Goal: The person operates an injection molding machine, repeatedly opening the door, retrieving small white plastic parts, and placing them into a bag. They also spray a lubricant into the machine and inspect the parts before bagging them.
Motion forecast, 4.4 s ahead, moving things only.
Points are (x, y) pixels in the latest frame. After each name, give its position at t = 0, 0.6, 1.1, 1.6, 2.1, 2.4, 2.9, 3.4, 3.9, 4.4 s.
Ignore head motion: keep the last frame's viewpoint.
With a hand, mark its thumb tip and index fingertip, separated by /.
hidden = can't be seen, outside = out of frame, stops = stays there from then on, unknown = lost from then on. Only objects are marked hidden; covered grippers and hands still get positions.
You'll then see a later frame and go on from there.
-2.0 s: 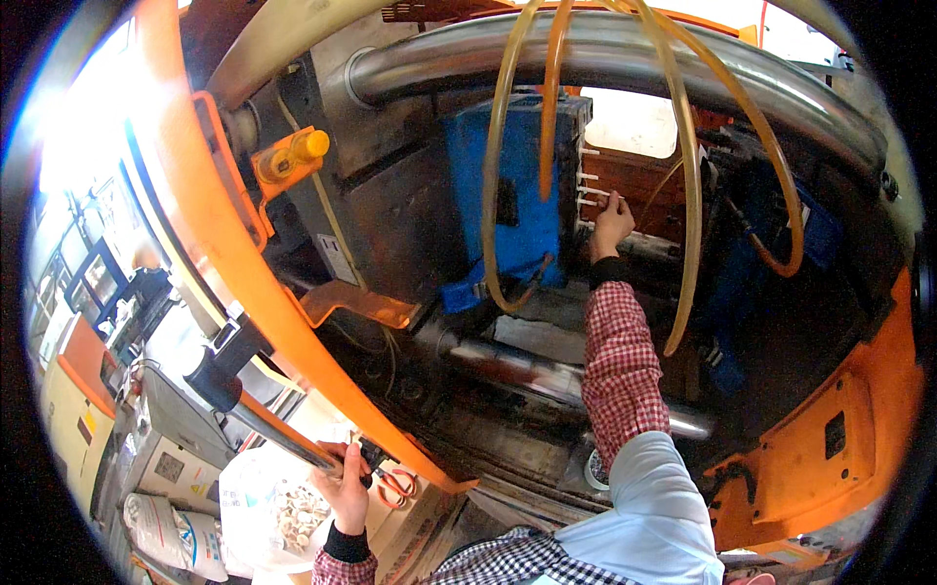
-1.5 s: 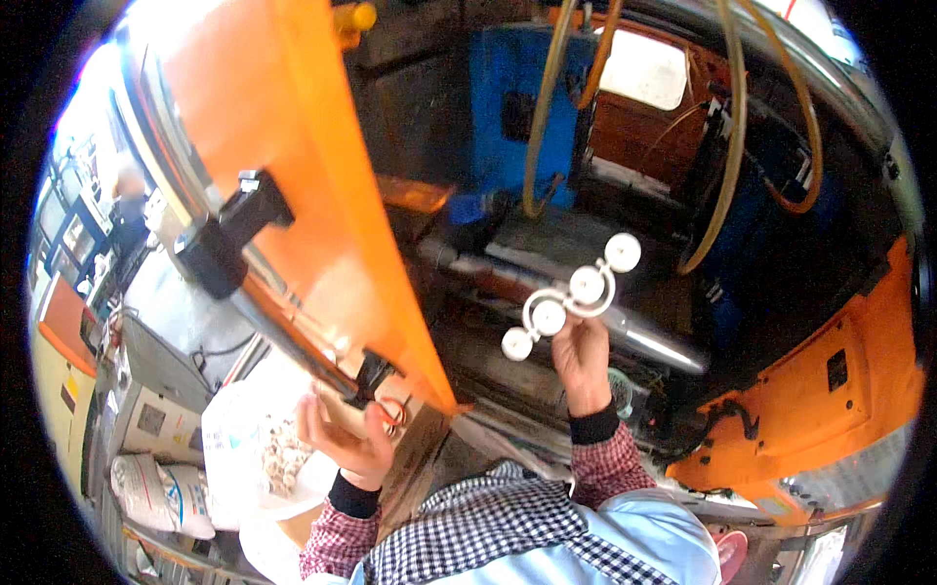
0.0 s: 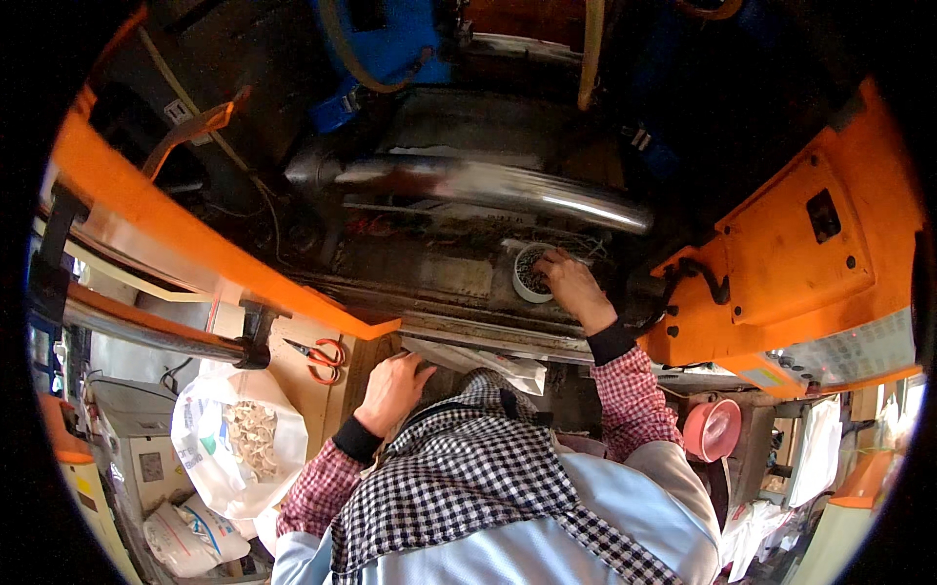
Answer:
handful of small metal inserts: hidden (517, 276) (494, 281) (490, 286) (477, 294) (449, 295) (423, 303) (423, 301) (437, 265) (440, 265)
left hand: (430, 370)/(417, 366) (504, 247)/(525, 258) (487, 247)/(514, 267) (486, 256)/(507, 271) (472, 263)/(491, 274) (440, 271)/(458, 275) (412, 283)/(436, 284) (424, 287)/(439, 282) (428, 243)/(451, 247) (428, 247)/(448, 256)
right hand: (549, 276)/(540, 268) (538, 272)/(526, 258) (543, 281)/(537, 271) (542, 280)/(534, 270) (535, 219)/(536, 216) (492, 66)/(491, 63) (463, 31)/(467, 25) (456, 42)/(467, 19) (446, 250)/(445, 232) (447, 258)/(445, 244)

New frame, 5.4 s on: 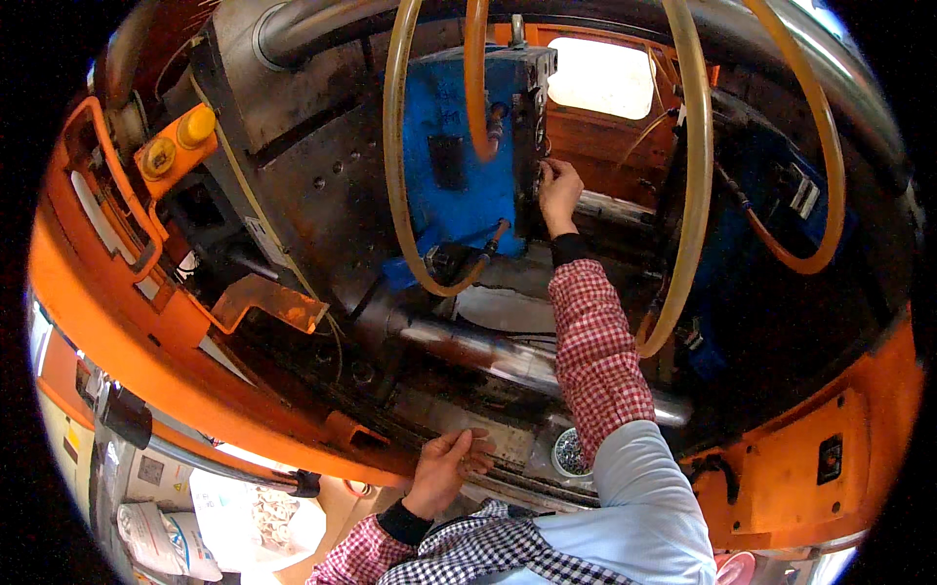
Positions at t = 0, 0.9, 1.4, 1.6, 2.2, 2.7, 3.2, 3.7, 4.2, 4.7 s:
handful of small metal inserts: (468, 458) (477, 435) (461, 441) (469, 454) (465, 454) (461, 447) (486, 420) (553, 116) (547, 103) hidden
left hand: (465, 433)/(483, 434) (469, 412)/(486, 429) (457, 412)/(476, 418) (475, 429)/(490, 437) (464, 435)/(479, 437) (463, 425)/(482, 431) (463, 418)/(499, 427) (453, 439)/(484, 451) (459, 437)/(489, 448) (452, 496)/(453, 476)
right hand: (543, 164)/(546, 162) (484, 430)/(483, 417) (530, 272)/(529, 268) (557, 151)/(561, 150) (546, 145)/(546, 132) (490, 344)/(490, 337) (500, 405)/(499, 397) (555, 118)/(561, 119) (548, 107)/(553, 106) (548, 139)/(545, 111)

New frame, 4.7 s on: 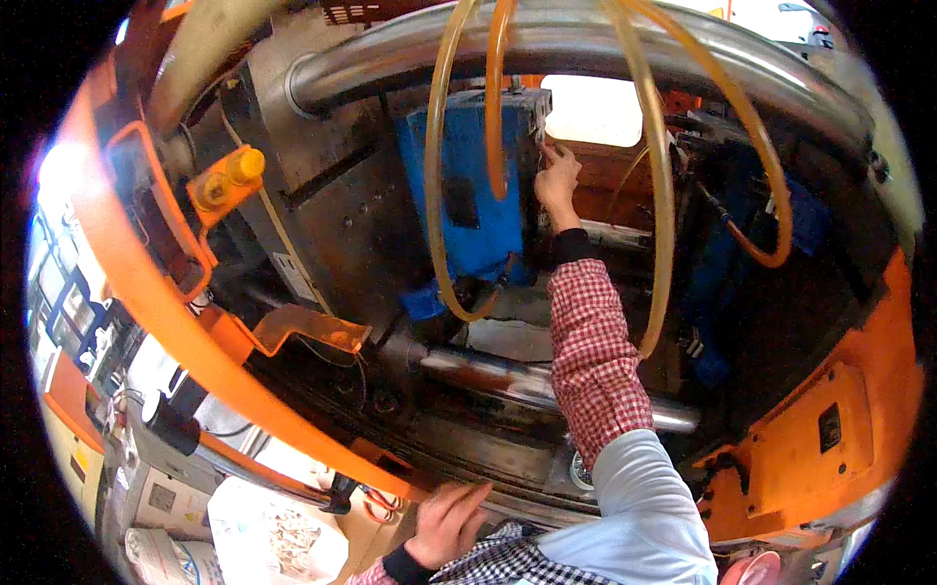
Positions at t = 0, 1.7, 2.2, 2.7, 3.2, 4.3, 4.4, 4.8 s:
orange sliding machine door: (205, 366) (417, 465) (331, 416) stops
white plastic runner with round molded parts: hidden hidden hidden (296, 535) (256, 558) (266, 567) (300, 565) (266, 561)
left hand: (479, 507)/(479, 486) outside/(755, 582) (433, 569)/(431, 556) outside (270, 569)/(276, 568) (275, 574)/(277, 571) (280, 576)/(272, 570) (276, 569)/(278, 568)
right hand: (545, 174)/(540, 147) (530, 557)/(532, 552) (407, 558)/(402, 553) (308, 543)/(302, 542) (262, 550)/(261, 542) (287, 552)/(300, 555) (291, 543)/(306, 554) (274, 560)/(273, 556)

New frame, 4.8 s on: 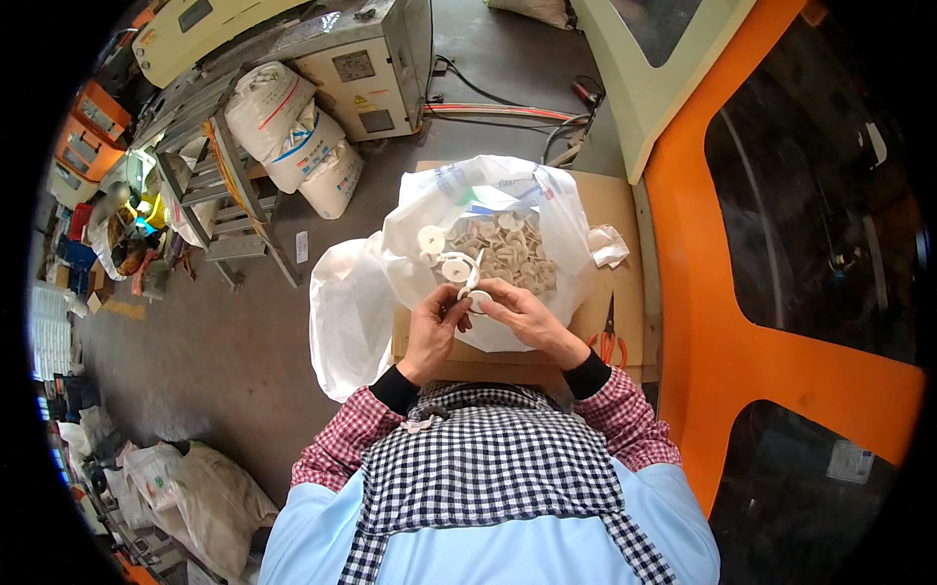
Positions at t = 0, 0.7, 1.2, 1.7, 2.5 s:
white plastic runner with round molded parts: (466, 281) (475, 296) (477, 294) (477, 293) (470, 306)
right hand: (486, 299)/(478, 283) (493, 317)/(493, 312) (502, 294)/(499, 319) (493, 272)/(481, 261) (496, 309)/(502, 307)

